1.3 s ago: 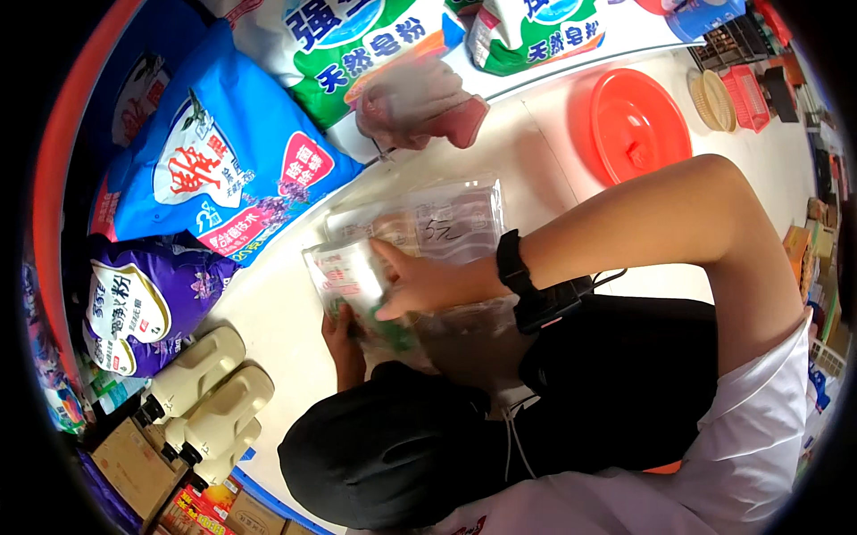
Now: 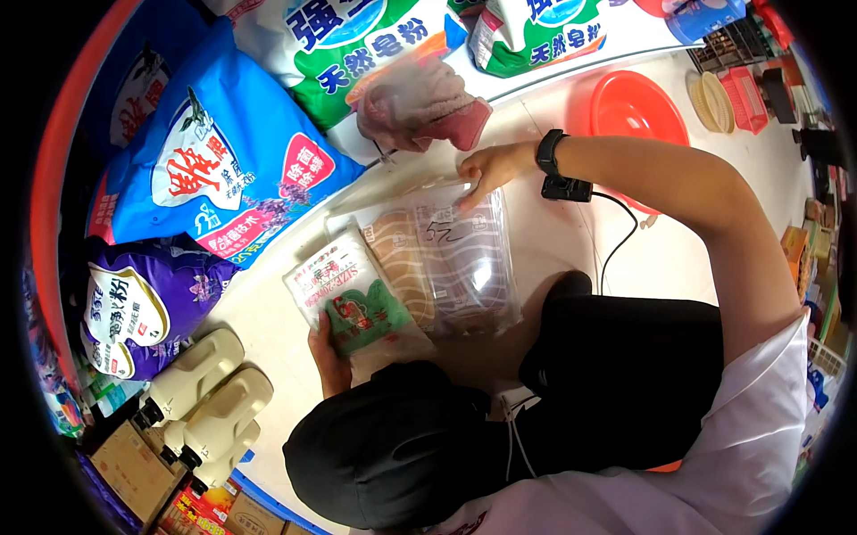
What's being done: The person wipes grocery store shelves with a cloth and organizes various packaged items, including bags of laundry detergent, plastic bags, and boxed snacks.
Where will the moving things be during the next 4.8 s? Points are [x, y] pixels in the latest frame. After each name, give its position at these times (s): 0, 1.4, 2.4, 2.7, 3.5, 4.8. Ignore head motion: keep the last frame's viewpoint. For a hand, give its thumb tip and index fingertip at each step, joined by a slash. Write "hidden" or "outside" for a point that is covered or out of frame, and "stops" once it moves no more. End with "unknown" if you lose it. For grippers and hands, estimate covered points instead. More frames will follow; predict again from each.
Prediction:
green-printed pack of plastic bags: [356, 305] [417, 269] [446, 273] [492, 236] [817, 189] hidden
large clear pack of striped bags: [442, 261] [477, 255] [515, 228] [581, 184] [774, 305] hidden
left hand: [322, 313]/[333, 301] [335, 272]/[345, 267] [394, 301]/[387, 281] [402, 273]/[381, 225] [809, 224]/[700, 69] unknown
right hand: [466, 212]/[471, 182] [465, 188]/[474, 170] [519, 272]/[509, 230] [608, 239]/[601, 189] [820, 259]/[796, 213] unknown

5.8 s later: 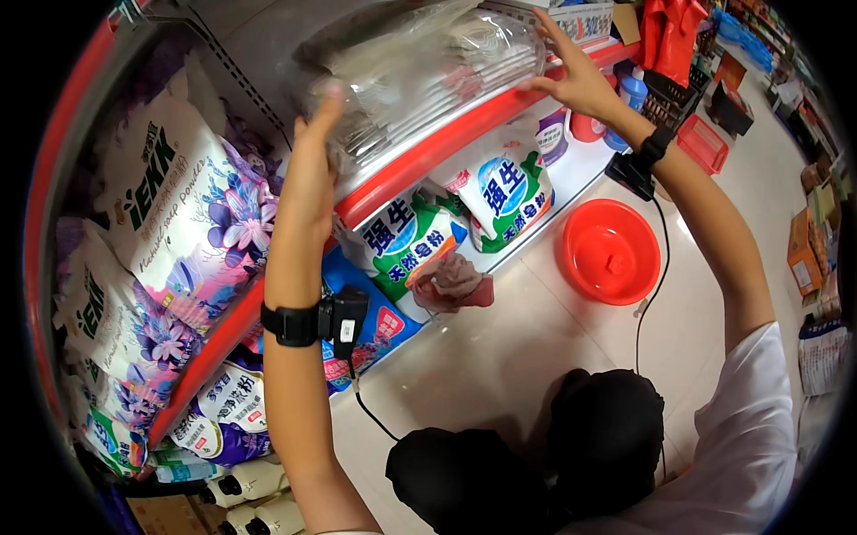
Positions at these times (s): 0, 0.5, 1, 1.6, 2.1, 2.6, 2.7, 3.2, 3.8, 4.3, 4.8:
large clear pack of striped bags: [428, 83] [422, 85] [412, 97] [403, 86] stops
pink cleaning cloth: [453, 284] [453, 284] [453, 284] [453, 284] [430, 303] [420, 293] [421, 293] [436, 292] stops
left hand: [328, 96]/[326, 109] [366, 110]/[328, 102] [376, 143]/[345, 126] [377, 148]/[323, 121] unknown
right hand: [520, 71]/[528, 15] [526, 52]/[537, 28] [548, 72]/[553, 46] [487, 283]/[475, 268] [436, 289]/[438, 286] [426, 288]/[428, 284] [427, 286]/[428, 284] [435, 279]/[435, 272] [436, 274]/[440, 270] [433, 275]/[432, 268] [432, 275]/[430, 270]

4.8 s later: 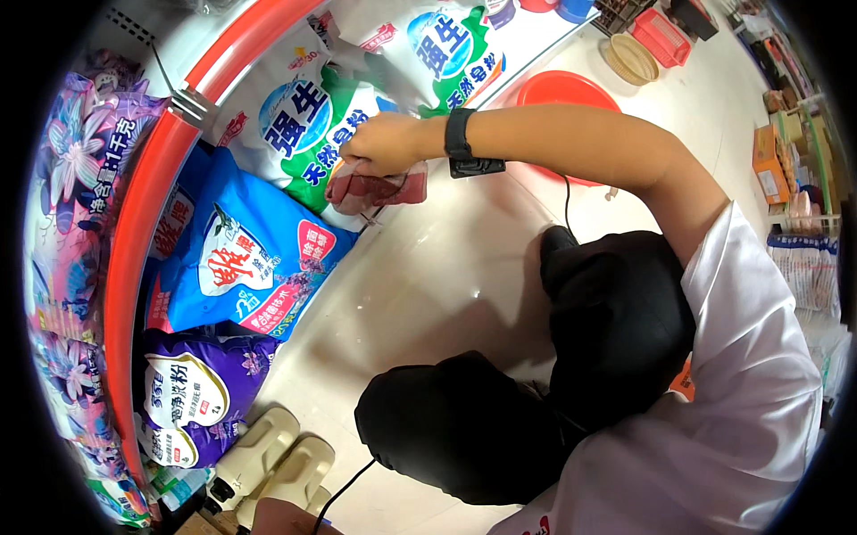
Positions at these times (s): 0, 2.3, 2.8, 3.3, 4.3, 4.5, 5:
pink cleaning cloth: [372, 187] [381, 181] [384, 175] [379, 169] [386, 155] [402, 134] [402, 134]
right hand: [361, 168]/[358, 163] [366, 184]/[368, 186] [372, 182]/[372, 188] [391, 181]/[362, 191] [400, 184]/[374, 174] [468, 159]/[442, 151] outside

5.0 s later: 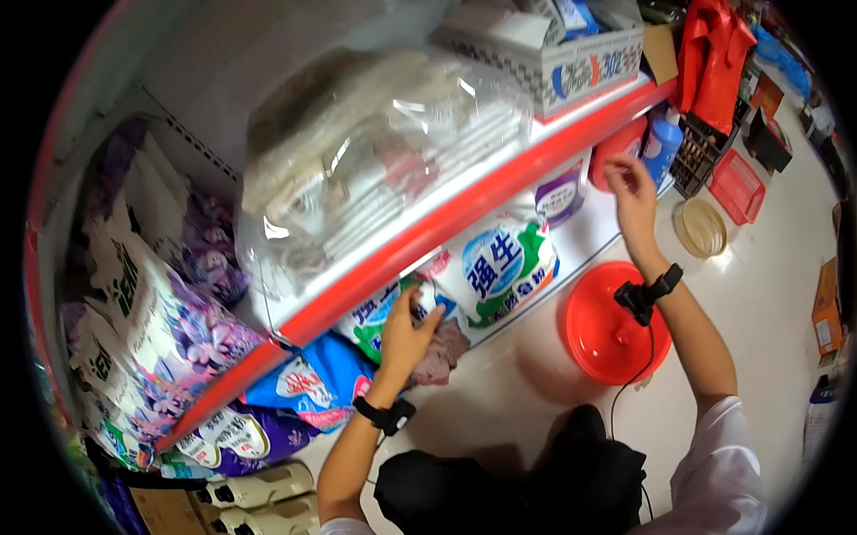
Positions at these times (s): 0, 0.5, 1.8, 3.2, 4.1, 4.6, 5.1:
pink cleaning cloth: [439, 354] [439, 354] [439, 354] [439, 354] [439, 354] [439, 354] [416, 361]
checkered cardboard box of 502 glue: [562, 53] [552, 45] [585, 14] [725, 322] [704, 333] stops
left hand: [439, 311]/[416, 288] [522, 351]/[501, 336] outside [577, 228]/[576, 207] [537, 350]/[551, 359] [565, 402]/[556, 388] [569, 417]/[556, 407]
right hand: [610, 170]/[609, 162] [613, 68]/[630, 25] [651, 56]/[672, 36] [724, 368]/[735, 373] [743, 271]/[756, 253] [453, 365]/[447, 348] [427, 354]/[420, 340]

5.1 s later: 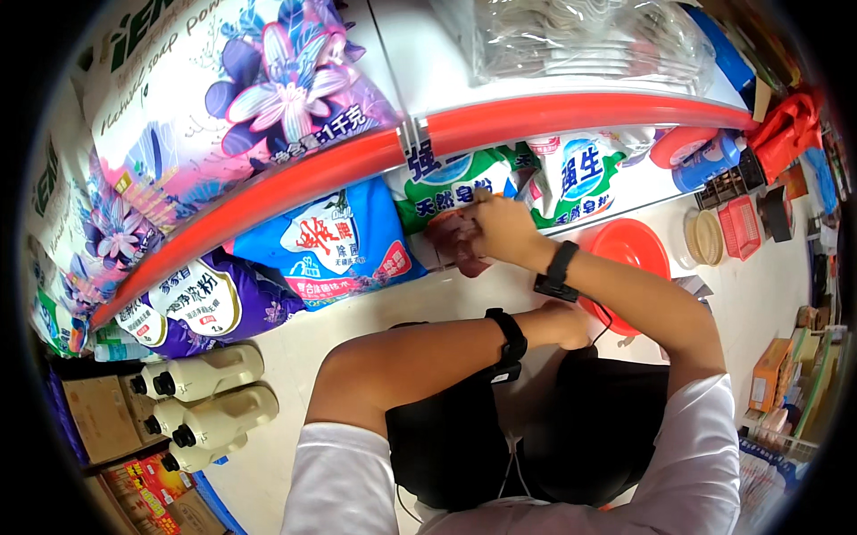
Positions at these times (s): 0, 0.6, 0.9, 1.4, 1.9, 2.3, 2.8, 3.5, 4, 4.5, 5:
pink cleaning cloth: [455, 241] [696, 243] [806, 192] [744, 65] [668, 19] [660, 19] outside [680, 53] [695, 80] stops
left hand: [589, 345]/[572, 332] [582, 362]/[564, 348] [626, 301]/[621, 302] [598, 285]/[596, 278] [584, 266]/[578, 257] [574, 265]/[566, 255] [565, 267]/[556, 255] [567, 270]/[557, 257] [566, 270]/[555, 256] [561, 270]/[550, 255] [559, 273]/[545, 260]
right hand: [474, 237]/[468, 219] [738, 188]/[700, 184] [841, 206]/[832, 166] [768, 40]/[759, 28] [664, 17]/outside [670, 39]/[661, 34] [631, 22]/[612, 9] [701, 75]/[677, 52] [717, 96]/[697, 82] [702, 87]/[694, 84] [699, 88]/[684, 71]

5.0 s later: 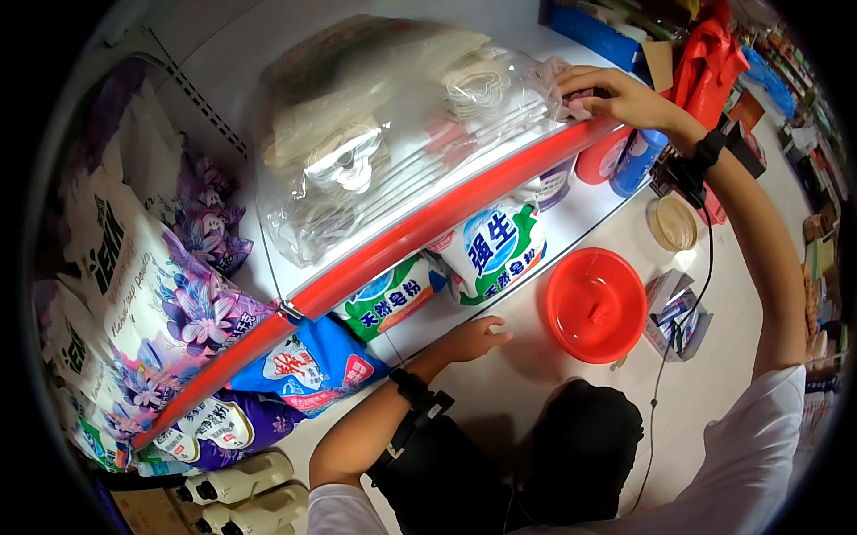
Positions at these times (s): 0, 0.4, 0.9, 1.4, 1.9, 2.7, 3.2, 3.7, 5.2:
pink cleaning cloth: [569, 91] [561, 50] [538, 38] [508, 45] [533, 40] [518, 31] [589, 62] [568, 85] [598, 64]
left hand: [510, 337]/[501, 325] [514, 329]/[504, 317] [508, 329]/[497, 321] [507, 333]/[500, 325] [499, 329]/[492, 319] [493, 329]/[484, 320] [511, 320]/[504, 311] stops
right hand: [580, 104]/[559, 94] [575, 69]/[566, 55] [568, 48]/[546, 29] [536, 77]/[514, 74] [556, 48]/[562, 55] [535, 49]/[514, 34] [610, 78]/[601, 61] [567, 104]/[554, 95] [604, 62]/[583, 54]

